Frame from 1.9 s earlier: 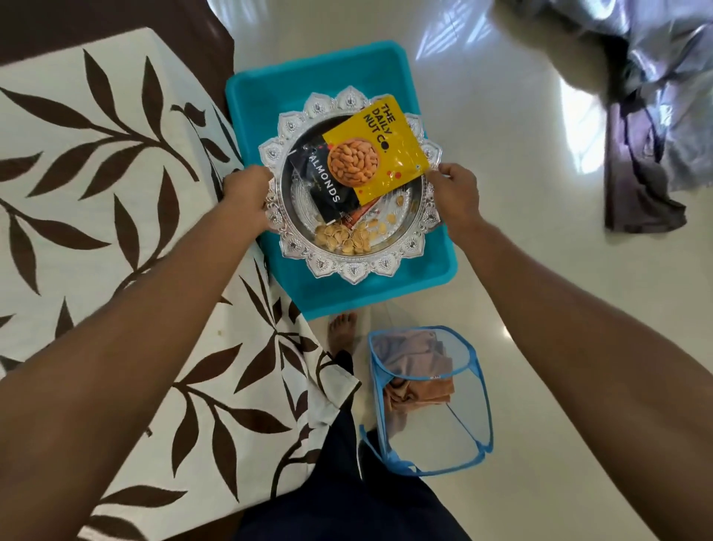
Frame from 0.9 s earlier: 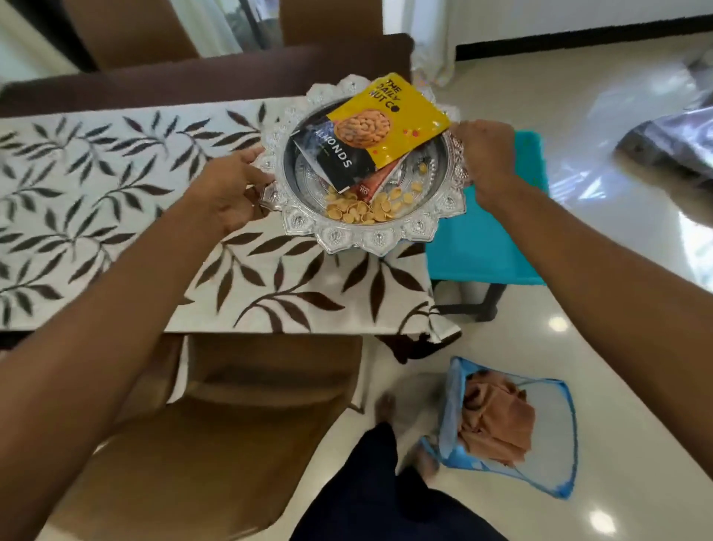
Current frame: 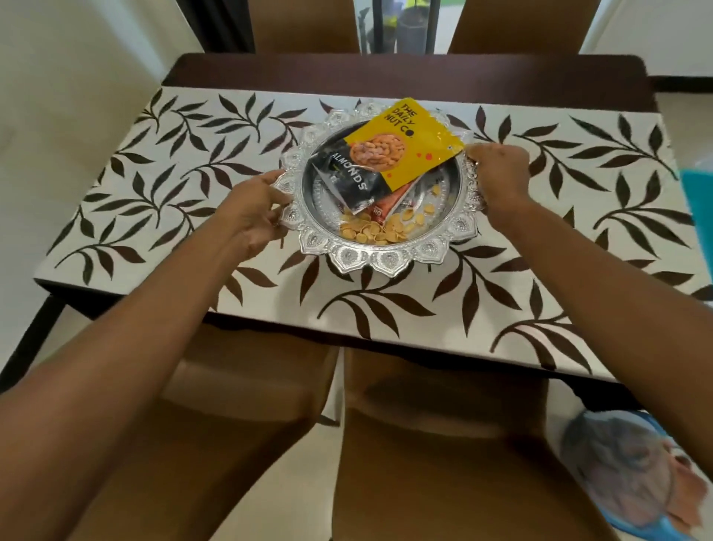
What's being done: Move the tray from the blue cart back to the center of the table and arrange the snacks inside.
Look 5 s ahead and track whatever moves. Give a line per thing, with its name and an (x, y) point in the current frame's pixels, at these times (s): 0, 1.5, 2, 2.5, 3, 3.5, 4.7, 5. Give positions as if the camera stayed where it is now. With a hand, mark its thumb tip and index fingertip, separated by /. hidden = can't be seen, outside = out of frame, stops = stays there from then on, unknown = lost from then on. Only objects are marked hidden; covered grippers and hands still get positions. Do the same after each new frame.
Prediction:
ornate silver pedestal tray: (379, 187) (346, 127) stops
yellow and black almond packet: (384, 153) (369, 74) (375, 80) (367, 71) (356, 68) (342, 6) (350, 81) (341, 81)
small white sachet: hidden hidden hidden (346, 131) (346, 131) (344, 128) (360, 78) (354, 83)
left hand: (290, 207)/(296, 174) (383, 104)/(368, 84) (364, 139)/(371, 97) (353, 110)/(367, 82) (346, 107)/(358, 76) (347, 51)/(351, 18) (347, 109)/(360, 85) (343, 109)/(358, 100)
right hand: (464, 154)/(472, 159) (423, 104)/(430, 94) (424, 103)/(431, 94) (385, 123)/(402, 58) (377, 79)/(380, 59) (344, 138)/(345, 125) (357, 89)/(362, 83) (357, 91)/(361, 89)

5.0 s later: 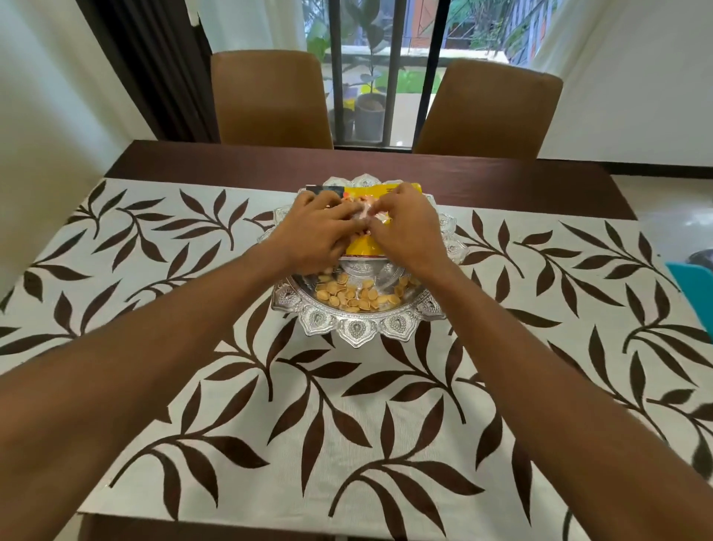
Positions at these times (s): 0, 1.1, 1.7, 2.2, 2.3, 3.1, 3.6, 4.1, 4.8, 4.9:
small white sachet: (365, 210) (364, 228) stops
handful of loose nut shells: (359, 293) (359, 293) (359, 303) (369, 303) (370, 303) (367, 269) hidden hidden hidden hidden
left hand: (353, 237)/(365, 221) (330, 238)/(335, 230) (369, 317)/(359, 281) (367, 305)/(356, 308) (367, 302)/(356, 305) (361, 266)/(342, 288) (384, 206)/(380, 249) (432, 227)/(408, 270) (420, 304)/(397, 303) (411, 305)/(387, 316)
right hand: (368, 217)/(370, 212) (381, 271)/(386, 272) (366, 299)/(364, 298) (369, 295)/(381, 305) (367, 295)/(378, 306) (360, 247)/(385, 272) (365, 253)/(373, 255) (401, 244)/(387, 242) (415, 218)/(431, 260) (403, 231)/(422, 268)

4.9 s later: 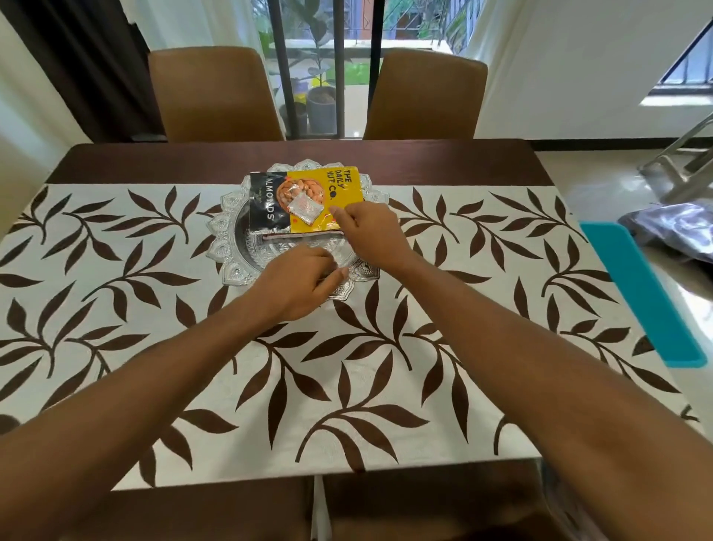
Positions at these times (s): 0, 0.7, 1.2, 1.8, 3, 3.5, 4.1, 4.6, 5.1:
left hand: (346, 267)/(331, 282) (326, 262)/(307, 281) (319, 223)/(295, 253) (359, 197)/(338, 238) (301, 289)/(293, 286) (320, 238)/(329, 230) (351, 256)/(340, 238) (357, 274)/(350, 259) (347, 262)/(354, 254)
right hand: (336, 205)/(356, 236) (327, 218)/(349, 241) (331, 205)/(347, 236) (328, 220)/(310, 220) (320, 214)/(337, 246) (351, 213)/(352, 230) (377, 196)/(381, 217) (366, 198)/(370, 228) (371, 206)/(374, 240)

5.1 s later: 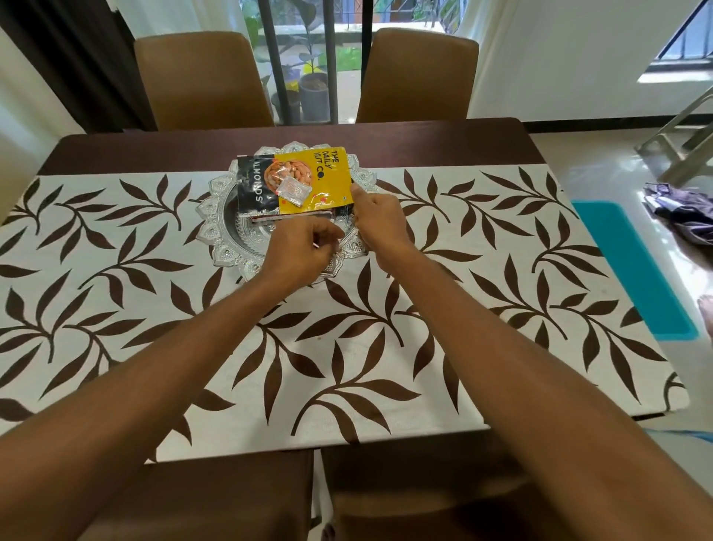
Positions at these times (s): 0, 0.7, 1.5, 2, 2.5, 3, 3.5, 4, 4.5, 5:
handful of loose nut shells: hidden (371, 321) hidden hidden hidden (210, 521) hidden hidden hidden hidden
left hand: (334, 240)/(342, 231) (373, 314)/(379, 303) (320, 340)/(319, 334) (320, 343)/(318, 342) (306, 417)/(307, 412) outside outside outside outside outside
right hand: (357, 183)/(360, 217) (361, 293)/(359, 304) (360, 322)/(367, 344) (358, 322)/(365, 346) (292, 408)/(281, 416) outside outside outside outside outside

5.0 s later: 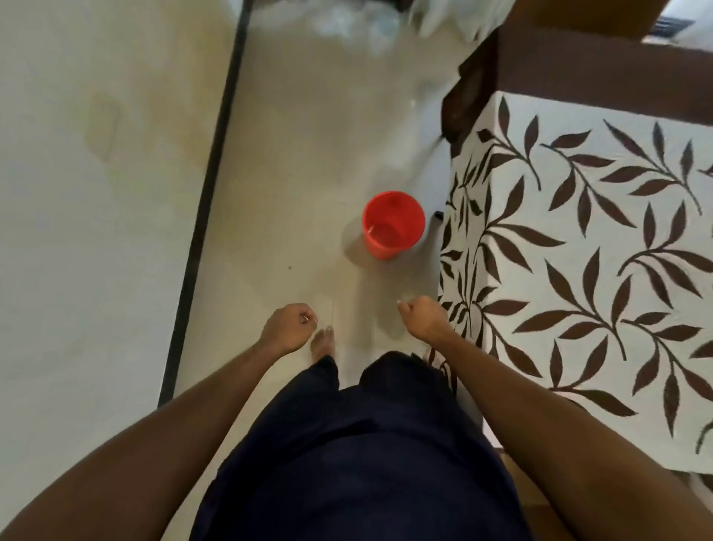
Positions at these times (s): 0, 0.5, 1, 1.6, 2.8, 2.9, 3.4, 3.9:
red plastic bin: (392, 224) (392, 224) (392, 224) (372, 234) (360, 243) stops
left hand: (313, 320)/(317, 324) (351, 206)/(354, 210) (371, 215)/(367, 205) (343, 228)/(349, 223) (343, 251)/(349, 249) (349, 268)/(357, 265) (519, 398)/(531, 377) (565, 444)/(567, 409)
right hand: (401, 302)/(409, 326) (409, 225)/(415, 237) (387, 217)/(392, 219) (389, 225)/(386, 227) (393, 236)/(388, 239) (400, 260)/(396, 260) (527, 431)/(539, 403) (647, 502)/(649, 465)

